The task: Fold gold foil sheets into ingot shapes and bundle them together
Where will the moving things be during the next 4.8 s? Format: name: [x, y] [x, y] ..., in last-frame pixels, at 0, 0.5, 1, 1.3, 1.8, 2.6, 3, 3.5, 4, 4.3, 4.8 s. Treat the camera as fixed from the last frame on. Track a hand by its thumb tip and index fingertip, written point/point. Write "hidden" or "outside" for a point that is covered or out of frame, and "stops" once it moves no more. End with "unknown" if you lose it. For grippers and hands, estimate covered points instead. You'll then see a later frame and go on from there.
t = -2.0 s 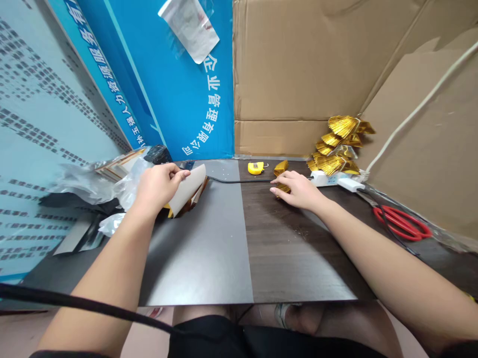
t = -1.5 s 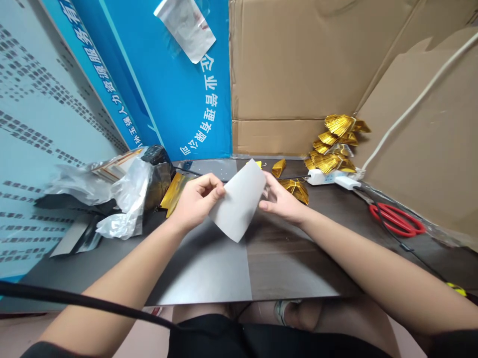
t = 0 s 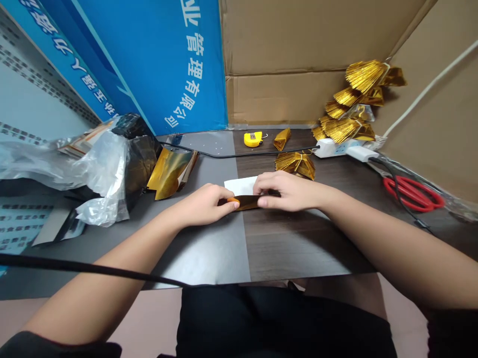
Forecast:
gold foil sheet with white back: [245, 193] [243, 192] [244, 200] [242, 207] stops
left hand: [241, 204]/[227, 215] [237, 193]/[234, 186] [227, 192]/[228, 189] [227, 202]/[223, 204] [224, 205]/[220, 204] [224, 194]/[222, 200] [223, 197]/[221, 201] [223, 199]/[221, 201] [230, 207]/[222, 200] [229, 208]/[221, 200] [229, 202]/[222, 200]
right hand: [253, 202]/[258, 203] [251, 194]/[256, 195] [250, 201]/[250, 200] [248, 207]/[247, 205] [248, 208]/[244, 205] [248, 207]/[244, 203] [249, 207]/[245, 203] [249, 207]/[245, 203] [250, 207]/[245, 204] [248, 207]/[242, 204] [249, 207]/[247, 212]

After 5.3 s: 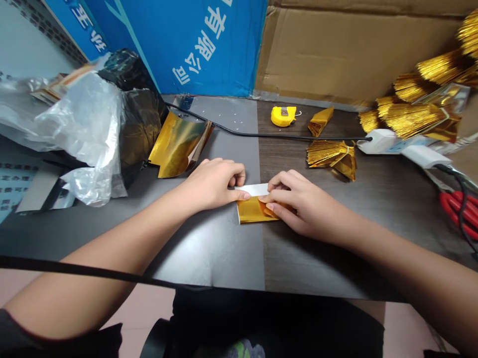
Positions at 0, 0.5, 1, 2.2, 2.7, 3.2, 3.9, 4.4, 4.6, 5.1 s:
gold foil sheet with white back: [261, 204] [262, 203] [265, 205] [265, 220] [265, 219] [266, 219] [266, 218] stops
left hand: [247, 197]/[239, 187] [248, 194]/[252, 185] [254, 205]/[265, 209] [265, 238]/[270, 217] [266, 241]/[273, 219] [267, 241]/[273, 220] [267, 241]/[273, 219] [264, 240]/[260, 220] [263, 240]/[265, 220] [261, 238]/[261, 221]
right hand: [269, 204]/[263, 208] [250, 243]/[252, 211] [253, 240]/[258, 216] [283, 233]/[273, 230] [283, 233]/[272, 229] [283, 234]/[272, 229] [284, 233]/[272, 230] [283, 233]/[268, 212] [286, 239]/[269, 214] [308, 248]/[289, 232]

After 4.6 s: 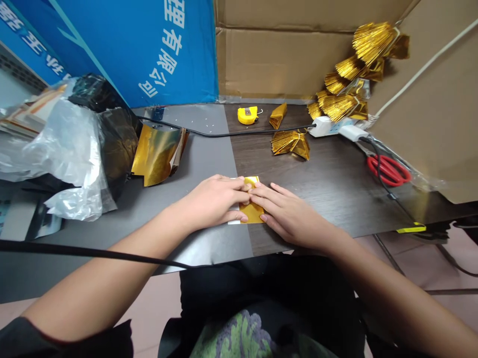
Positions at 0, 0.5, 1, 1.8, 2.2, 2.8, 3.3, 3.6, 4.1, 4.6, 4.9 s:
left hand: [247, 220]/[247, 205] [245, 219]/[243, 206] [246, 219]/[245, 207] [246, 219]/[244, 205] [245, 218]/[244, 207] [241, 224]/[248, 210] [240, 223]/[247, 210] [239, 223]/[248, 210] [231, 218]/[245, 209] [236, 202]/[230, 183] [232, 204]/[226, 199]
right hand: [264, 214]/[248, 198] [281, 216]/[266, 208] [254, 222]/[252, 181] [259, 233]/[253, 197] [260, 229]/[252, 193] [271, 237]/[253, 217] [272, 246]/[254, 226] [270, 214]/[259, 192] [265, 217]/[256, 195] [256, 207]/[257, 206] [255, 206]/[252, 183]

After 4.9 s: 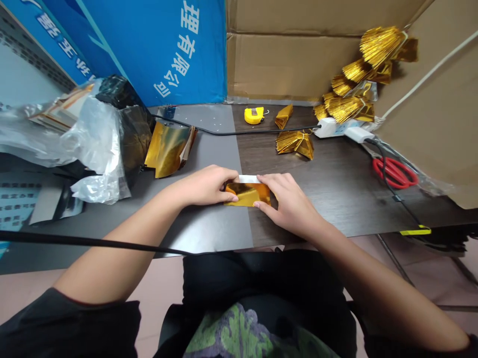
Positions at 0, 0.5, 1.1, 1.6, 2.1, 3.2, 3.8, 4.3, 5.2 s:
gold foil sheet with white back: [249, 192] [247, 191] [247, 196] [248, 196] [249, 196] [245, 196] [240, 197] stops
left hand: [235, 198]/[229, 193] [228, 198]/[231, 200] [224, 213]/[234, 205] [225, 215]/[235, 206] [222, 213]/[237, 205] [220, 205]/[233, 209] [216, 204]/[230, 205] stops
right hand: [257, 201]/[255, 179] [256, 204]/[264, 204] [270, 211]/[259, 206] [274, 217]/[260, 202] [267, 207]/[257, 203] [236, 231]/[234, 203] [235, 230]/[229, 203] [237, 233]/[229, 203] [240, 231]/[227, 204]

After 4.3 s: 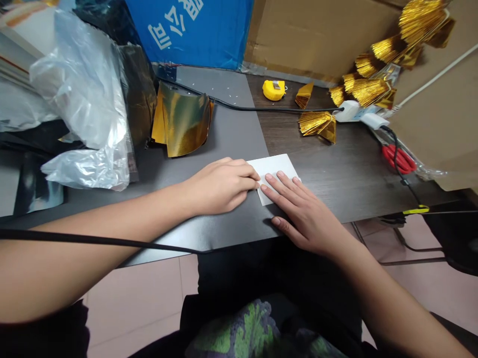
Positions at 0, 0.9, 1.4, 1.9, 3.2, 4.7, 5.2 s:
right hand: [271, 218]/[261, 187] [273, 216]/[258, 188] [276, 214]/[259, 187] [274, 204]/[264, 186] [267, 194]/[260, 173] [261, 207]/[261, 175] [288, 184]/[289, 163]

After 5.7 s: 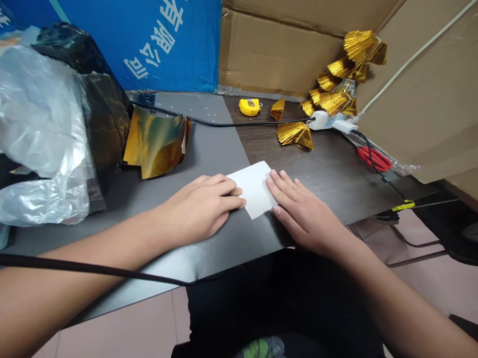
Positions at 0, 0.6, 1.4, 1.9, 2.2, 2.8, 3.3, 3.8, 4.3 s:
gold foil sheet with white back: [255, 189] [263, 207] [264, 213] [249, 213] [248, 224] [261, 217] [260, 219] [255, 217] [254, 217]
left hand: [230, 206]/[242, 209] [246, 253]/[243, 222] [247, 229]/[247, 212] [255, 280]/[258, 239] [254, 256]/[257, 252] [264, 219]/[269, 208] [266, 237]/[270, 226] [265, 245]/[268, 221] [268, 245]/[271, 219]
right hand: [271, 209]/[262, 181] [271, 254]/[265, 214] [281, 227]/[269, 214] [263, 214]/[251, 213] [267, 226]/[251, 222] [266, 214]/[265, 216] [263, 213]/[247, 210] [258, 210]/[246, 209] [259, 216]/[245, 204]

